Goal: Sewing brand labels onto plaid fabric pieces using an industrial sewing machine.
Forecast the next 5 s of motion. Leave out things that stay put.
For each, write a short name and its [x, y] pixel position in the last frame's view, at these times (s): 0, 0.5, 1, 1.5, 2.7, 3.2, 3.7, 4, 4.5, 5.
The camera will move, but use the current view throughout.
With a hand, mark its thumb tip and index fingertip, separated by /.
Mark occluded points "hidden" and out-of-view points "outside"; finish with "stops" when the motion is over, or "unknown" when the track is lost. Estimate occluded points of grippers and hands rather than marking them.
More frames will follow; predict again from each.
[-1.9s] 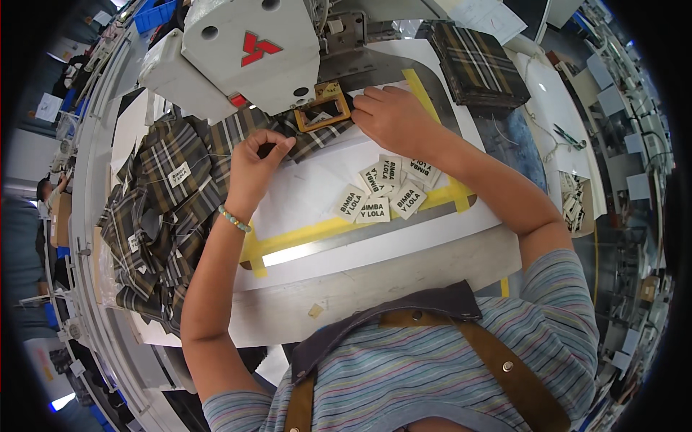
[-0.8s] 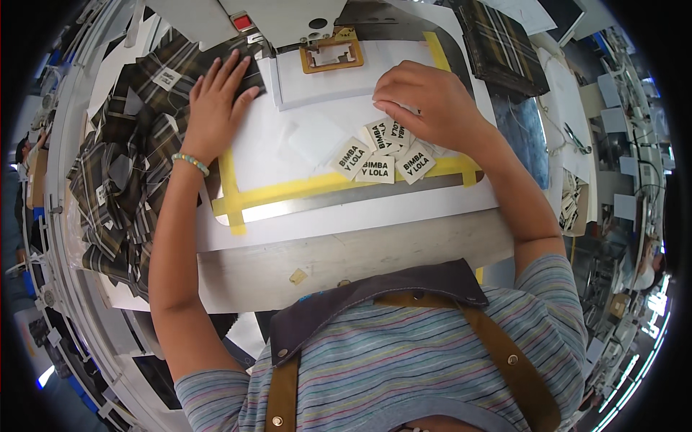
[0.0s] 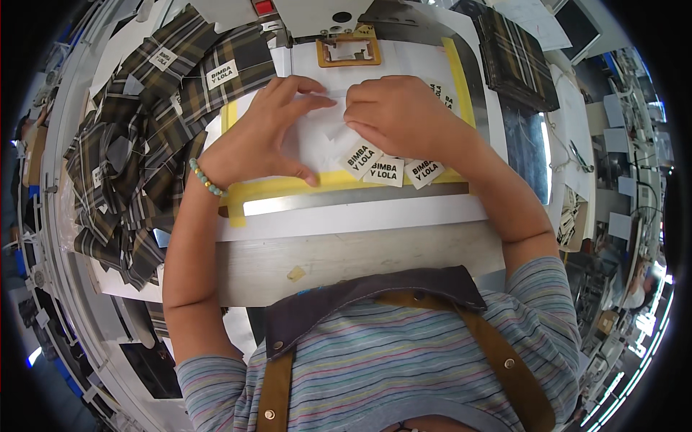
thin white backing square: [338, 117] [381, 67] [371, 59] [354, 56] [350, 55] stops
left hand: [312, 177]/[332, 111] [357, 156]/[351, 95] [349, 126]/[347, 114] [341, 121]/[341, 108] [342, 122]/[342, 81] [360, 123]/[346, 72] [354, 123]/[346, 71] [335, 118]/[337, 73] [332, 103]/[334, 85] [335, 108]/[337, 92]
right hand: [360, 128]/[363, 126] [402, 71]/[403, 71] [401, 83]/[406, 83] [394, 114]/[396, 72] [361, 107]/[370, 72] [363, 108]/[371, 67] [373, 107]/[380, 72] [500, 73]/[503, 56] [519, 74]/[521, 73] [524, 68]/[529, 70]

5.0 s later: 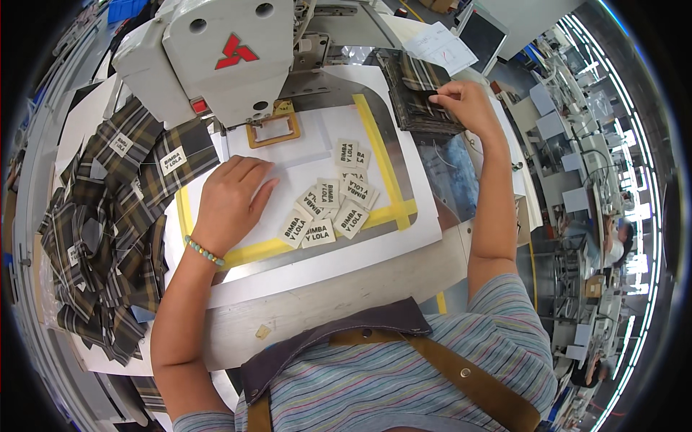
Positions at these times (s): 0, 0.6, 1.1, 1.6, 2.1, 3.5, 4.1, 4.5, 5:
plaid fabric piece: [428, 80] [385, 62] [339, 104] [331, 110] [300, 124] [271, 139] stops
left hand: [269, 181]/[268, 167] [278, 181]/[277, 166] [319, 152]/[323, 141] [302, 148]/[311, 137] [267, 170]/[270, 167] [224, 200]/[239, 172] [233, 199]/[239, 176] [228, 200]/[237, 176] [218, 192]/[218, 165]
right hand: [433, 99]/[439, 99] [372, 88]/[365, 80] [337, 152]/[331, 147] [355, 147]/[356, 133] [343, 146]/[337, 141] [331, 174]/[320, 150] [338, 171]/[325, 155] [338, 167]/[326, 153] [373, 152]/[366, 141]

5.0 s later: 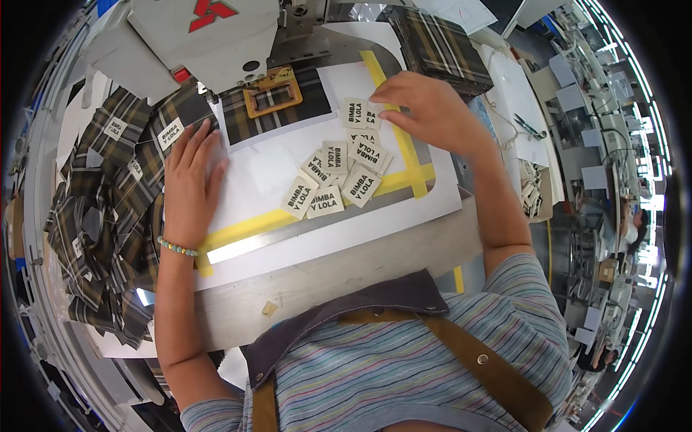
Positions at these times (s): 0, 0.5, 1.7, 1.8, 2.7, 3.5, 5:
BIMBA Y LOLA label: [354, 113] [354, 112] [369, 106] [373, 104] [294, 93] [281, 96] [268, 100]
left hand: [218, 163]/[216, 135] [229, 157]/[225, 136] [290, 142]/[297, 129] [292, 143]/[298, 129] [255, 125]/[255, 113] [276, 140]/[270, 106] [252, 134]/[248, 110]
right hand: [385, 112]/[377, 100] [375, 108]/[370, 107] [373, 96]/[363, 88] [378, 95]/[370, 84] [303, 85]/[304, 82] [288, 85]/[288, 82] [300, 106]/[275, 105]

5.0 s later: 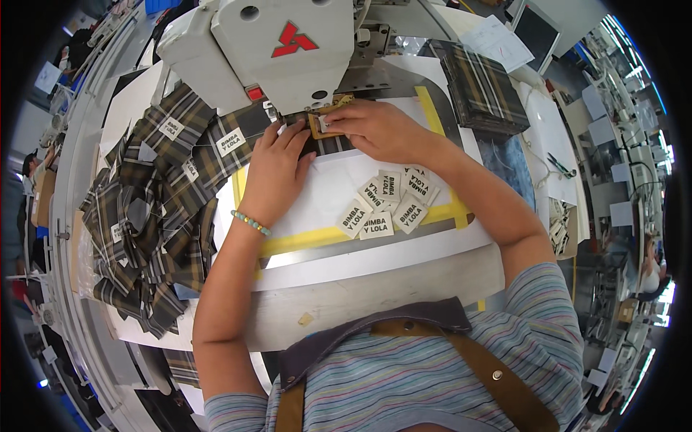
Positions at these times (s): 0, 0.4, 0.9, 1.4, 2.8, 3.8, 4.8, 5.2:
left hand: [307, 154]/[305, 131] [305, 157]/[305, 131] [294, 155]/[301, 129] [278, 149]/[287, 126] [296, 147]/[312, 131] [292, 137]/[311, 119] [286, 155]/[278, 123] [287, 139]/[275, 128]
right hand: [354, 134]/[331, 129] [349, 135]/[328, 131] [346, 134]/[327, 132] [352, 116]/[331, 114] [387, 126]/[370, 112] [386, 122]/[376, 116] [372, 147]/[364, 118] [367, 139]/[368, 128]

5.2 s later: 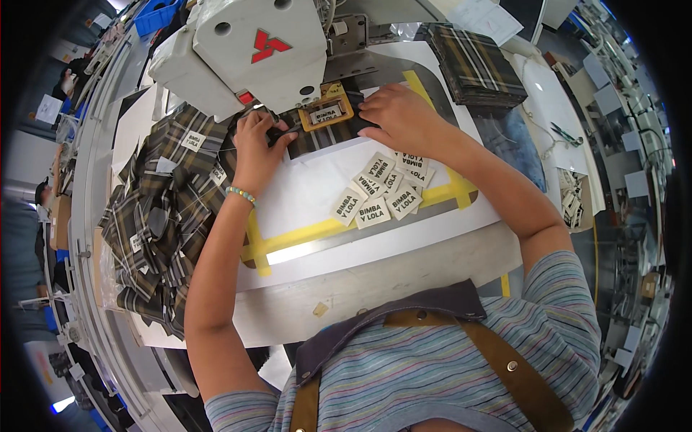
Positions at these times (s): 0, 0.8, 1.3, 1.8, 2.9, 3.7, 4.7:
plaid fabric piece: [325, 117] [296, 147] [246, 141] stops
BIMBA Y LOLA label: [325, 113] [311, 147] [247, 145] stops
plaid fabric piece with label and backing: [192, 140] [192, 140] [192, 140] [182, 146] [179, 114] [90, 260] [125, 266]
left hand: [290, 137]/[278, 128] [269, 167]/[251, 159] [228, 156]/[218, 143] [226, 150]/[201, 137] [173, 108]/[171, 111] [91, 274]/[79, 274] [176, 190]/[167, 172]
right hand: [365, 128]/[366, 118] [360, 152]/[365, 149] [369, 143]/[366, 137] [376, 139]/[375, 134] [388, 126]/[384, 122] [384, 137]/[382, 133] [414, 142]/[413, 133]

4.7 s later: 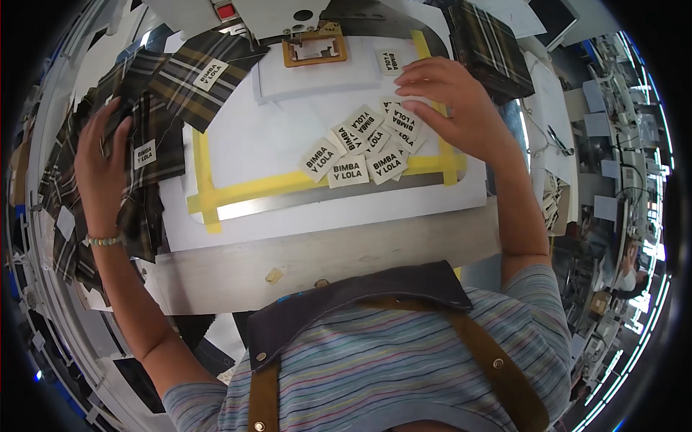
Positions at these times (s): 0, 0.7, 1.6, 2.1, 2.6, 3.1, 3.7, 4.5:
thin white backing square: [283, 146] [283, 146] [300, 123] [302, 119] [321, 110] [324, 55] [316, 53] [315, 51]
left hand: [124, 130]/[117, 108] [267, 74]/[278, 65] [227, 67]/[214, 59] [303, 111]/[299, 104] [296, 105]/[290, 105] [324, 127]/[330, 86] [303, 113]/[312, 79] [319, 114]/[313, 71]
right hand: [408, 104]/[410, 93] [332, 128]/[329, 115] [314, 108]/[319, 106] [321, 95]/[326, 89] [338, 101]/[342, 101] [350, 70]/[357, 63] [354, 105]/[342, 71] [330, 108]/[335, 70]

